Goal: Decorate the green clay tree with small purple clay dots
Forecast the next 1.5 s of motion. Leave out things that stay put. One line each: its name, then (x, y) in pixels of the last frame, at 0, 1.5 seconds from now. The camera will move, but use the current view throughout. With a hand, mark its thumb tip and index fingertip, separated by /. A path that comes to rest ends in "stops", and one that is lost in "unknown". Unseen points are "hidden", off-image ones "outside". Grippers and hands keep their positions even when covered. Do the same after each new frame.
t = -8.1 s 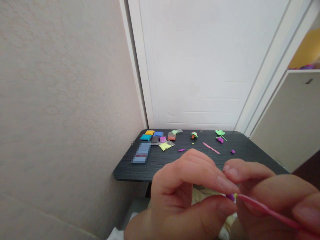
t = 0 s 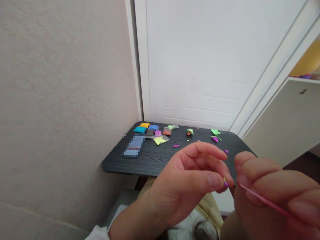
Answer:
left hand: (224, 185)/(225, 159) (221, 177)/(221, 152)

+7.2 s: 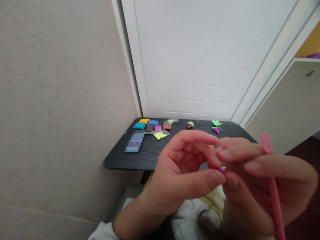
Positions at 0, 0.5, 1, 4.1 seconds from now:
small purple clay piece with yellow-green tip: (222, 171) (207, 148) (213, 148) (211, 148)
left hand: (224, 179)/(215, 142) (202, 144)/(204, 130) (207, 148)/(207, 133) (209, 146)/(207, 130)

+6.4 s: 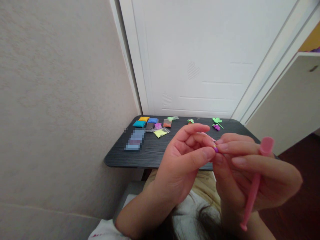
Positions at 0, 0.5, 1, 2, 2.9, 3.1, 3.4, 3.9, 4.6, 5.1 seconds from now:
small purple clay piece with yellow-green tip: (216, 149) (215, 149) (216, 153) (217, 156) (220, 161) (222, 162) stops
pink plastic sculpting tool: hidden (302, 174) hidden hidden (275, 171) (276, 172) (275, 174) (274, 175) (274, 175) (273, 173)
left hand: (213, 152)/(208, 129) (211, 149)/(208, 127) (213, 152)/(209, 129) (214, 155)/(212, 130) (220, 166)/(212, 135) (223, 166)/(214, 135) (222, 167)/(215, 136) stops

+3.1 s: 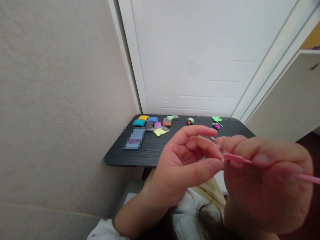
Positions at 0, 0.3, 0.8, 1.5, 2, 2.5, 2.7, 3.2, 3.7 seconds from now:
pink plastic sculpting tool: (280, 171) (279, 173) (278, 174) (278, 174) (277, 172) (274, 168) (273, 167) (273, 164) (278, 163)
right hand: (291, 170)/(263, 171) (293, 172)/(266, 171) (284, 173)/(264, 170) (285, 171)/(261, 170) (283, 168)/(259, 167) (282, 162)/(258, 167) (281, 161)/(259, 168) (276, 158)/(259, 167) (288, 157)/(271, 166)

